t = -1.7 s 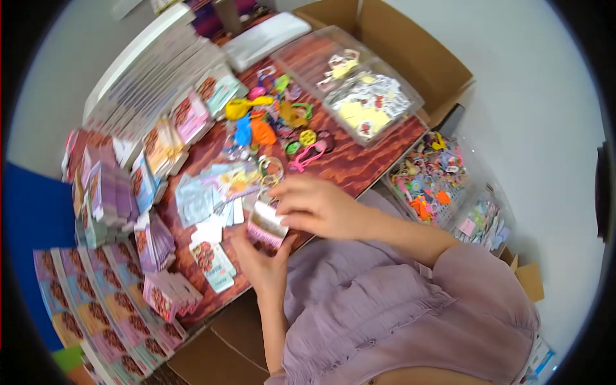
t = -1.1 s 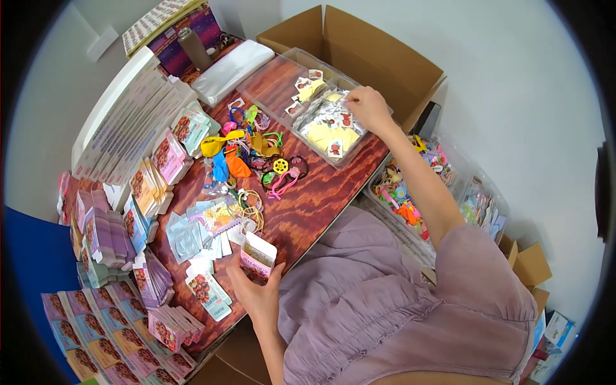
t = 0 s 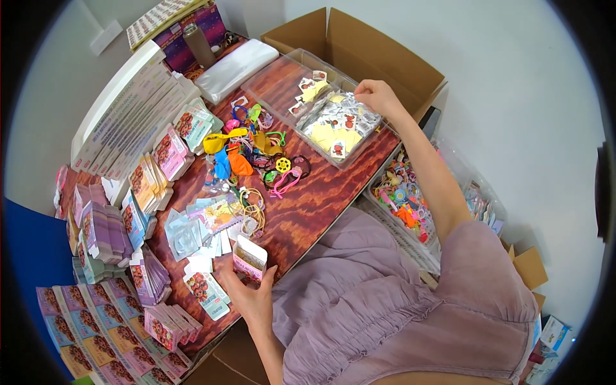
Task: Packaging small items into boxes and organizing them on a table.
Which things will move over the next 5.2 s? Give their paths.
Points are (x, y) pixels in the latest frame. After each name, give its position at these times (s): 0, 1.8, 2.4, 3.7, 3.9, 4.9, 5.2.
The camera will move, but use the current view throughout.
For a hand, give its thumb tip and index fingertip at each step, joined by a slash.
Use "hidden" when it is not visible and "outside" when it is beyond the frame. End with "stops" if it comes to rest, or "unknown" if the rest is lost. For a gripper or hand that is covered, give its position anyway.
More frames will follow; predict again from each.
small pink cartoon box: (249, 261) (260, 269) (254, 264) (264, 262) (266, 266) (284, 277) (282, 277)
left hand: (270, 270)/(233, 257) (276, 268)/(236, 261) (274, 262)/(232, 261) (271, 274)/(232, 258) (272, 277)/(235, 259) (282, 284)/(251, 262) (282, 285)/(247, 261)
right hand: (355, 98)/(355, 97) (262, 259)/(250, 251) (260, 252)/(254, 250) (266, 247)/(256, 224) (267, 248)/(261, 242) (271, 260)/(270, 258) (266, 256)/(268, 256)

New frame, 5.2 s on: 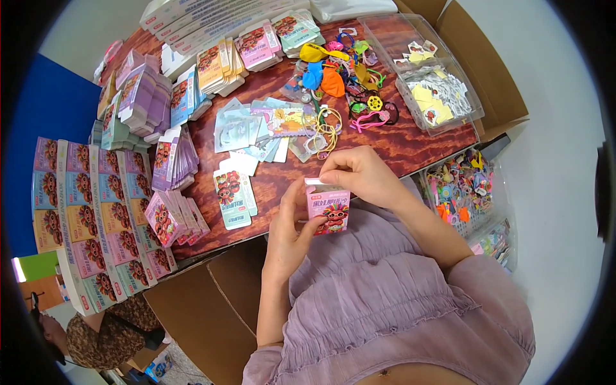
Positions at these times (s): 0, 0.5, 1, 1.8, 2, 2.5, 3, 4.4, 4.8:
small pink cartoon box: (328, 209) (326, 213) (333, 218) (161, 222) (164, 215) (164, 218) (154, 216) (154, 223) (154, 222)
left hand: (322, 218)/(298, 178) (320, 217)/(296, 178) (324, 218)/(317, 192) (151, 225)/(132, 212) (152, 216)/(139, 210) (155, 220)/(160, 208) (181, 214)/(148, 212) (186, 230)/(151, 212) (186, 230)/(151, 212)
right hand: (325, 179)/(325, 181) (330, 193)/(325, 191) (339, 200)/(333, 192) (196, 181)/(194, 175) (172, 202)/(179, 200) (176, 183)/(170, 174) (172, 189)/(168, 187) (174, 202)/(172, 198) (177, 204)/(173, 200)

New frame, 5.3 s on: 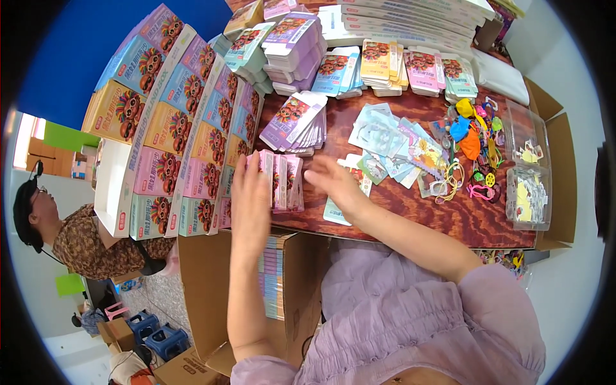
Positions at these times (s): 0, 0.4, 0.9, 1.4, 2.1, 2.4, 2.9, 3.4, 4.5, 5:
small pink cartoon box: (265, 168) (261, 183) (304, 211) (323, 214) (95, 182) (103, 183) (109, 160) hidden hidden (105, 153)
bunch of pink cartoon boxes: (286, 182) (288, 183) (284, 185) (296, 186) (68, 167) (79, 166) (91, 162) hidden hidden (84, 150)
left hand: (262, 181)/(249, 155) (257, 181)/(265, 178) (325, 220)/(256, 183) (342, 216)/(264, 190) (96, 181)/(63, 177) (102, 181)/(74, 157) (133, 151)/(86, 152) (81, 183)/(74, 165) (89, 182)/(79, 172) (110, 191)/(102, 168)
right hand: (305, 171)/(307, 159) (280, 183)/(278, 173) (306, 148)/(281, 151) (308, 151)/(287, 158) (62, 137)/(71, 147) (69, 163)/(87, 143) (70, 181)/(78, 153) (89, 199)/(87, 176) (99, 190)/(87, 176) (122, 190)/(116, 176)

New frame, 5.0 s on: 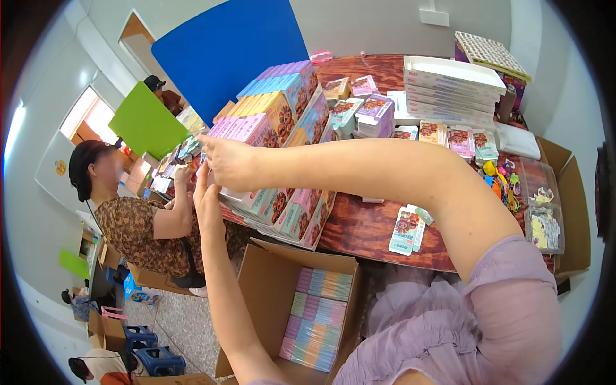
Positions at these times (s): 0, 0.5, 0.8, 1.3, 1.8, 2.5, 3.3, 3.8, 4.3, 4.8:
bunch of flat mint-green cartons: (485, 144) (485, 144) (485, 144) (485, 144) (485, 144) (477, 143) (479, 138) (479, 143) (488, 141) (476, 130)
left hand: (213, 181)/(206, 162) (218, 108)/(219, 114) (193, 107)/(219, 109) (178, 119)/(196, 118) (376, 124)/(380, 102) (469, 191)/(470, 180) (458, 187)/(458, 173) (458, 174)/(455, 162) (494, 153)/(471, 132) (488, 144)/(468, 131)
right hand: (231, 183)/(226, 171) (258, 219)/(252, 209) (255, 226)/(237, 198) (241, 229)/(244, 208) (477, 142)/(486, 139) (469, 157)/(489, 141) (471, 151)/(487, 138) (471, 156)/(488, 141) (487, 159)/(498, 150) (501, 195)/(509, 181)

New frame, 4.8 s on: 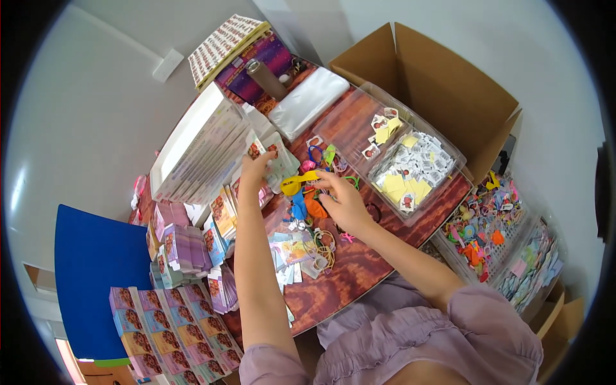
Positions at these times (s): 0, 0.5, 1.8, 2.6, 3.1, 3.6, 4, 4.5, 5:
bunch of flat mint-green cartons: (256, 150) (239, 178) (270, 309) stops
small mint-green cartoon box: hidden hidden (249, 312) (320, 316) (332, 305) (332, 309) (339, 314) (338, 316) (294, 308)
left hand: (276, 150)/(257, 151) (240, 182)/(242, 173) (276, 320)/(246, 315) (337, 322)/(334, 303) (327, 313)/(316, 299) (330, 316)/(314, 303) (335, 315)/(312, 301) (334, 316)/(312, 297) (318, 308)/(276, 290)
right hand: (325, 195)/(322, 170) (349, 233)/(340, 224) (328, 302)/(322, 296) (324, 316)/(317, 309) (330, 296)/(324, 290) (332, 299)/(335, 297) (336, 305)/(331, 301) (339, 304)/(332, 299) (307, 293)/(304, 288)

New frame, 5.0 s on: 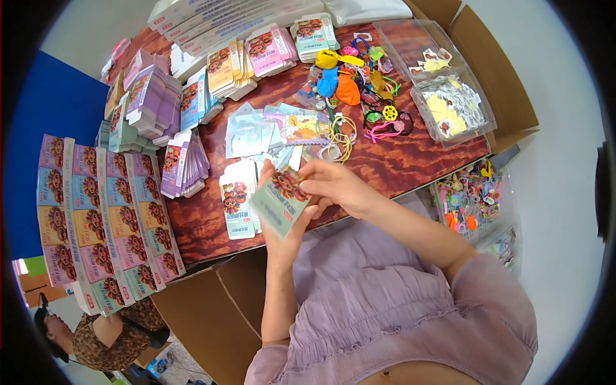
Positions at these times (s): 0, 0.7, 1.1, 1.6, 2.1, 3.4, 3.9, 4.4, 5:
small mint-green cartoon box: (281, 200) (294, 197) (297, 194) (311, 197) (300, 199) (310, 195) (309, 202) (323, 176) (329, 184)
purple and yellow sachet: (304, 129) (312, 89) (318, 167) (318, 196) (308, 198) hidden hidden hidden hidden
yellow elastic hair tie: (343, 139) (343, 139) (343, 139) (342, 147) (395, 130) (328, 181) hidden hidden hidden
left hand: (315, 207)/(266, 169) (317, 213)/(281, 188) (315, 205)/(278, 174) (321, 216)/(292, 184) (316, 216)/(284, 188) (326, 207)/(291, 181) (323, 214)/(296, 185) (339, 199)/(317, 174) (347, 199)/(320, 166)
right hand: (305, 183)/(299, 178) (307, 79)/(313, 74) (329, 156)/(334, 157) (348, 161)/(346, 157) (379, 110)/(381, 112) (323, 184)/(316, 165) (320, 198)/(310, 179) (332, 214)/(321, 177) (363, 196)/(361, 167)

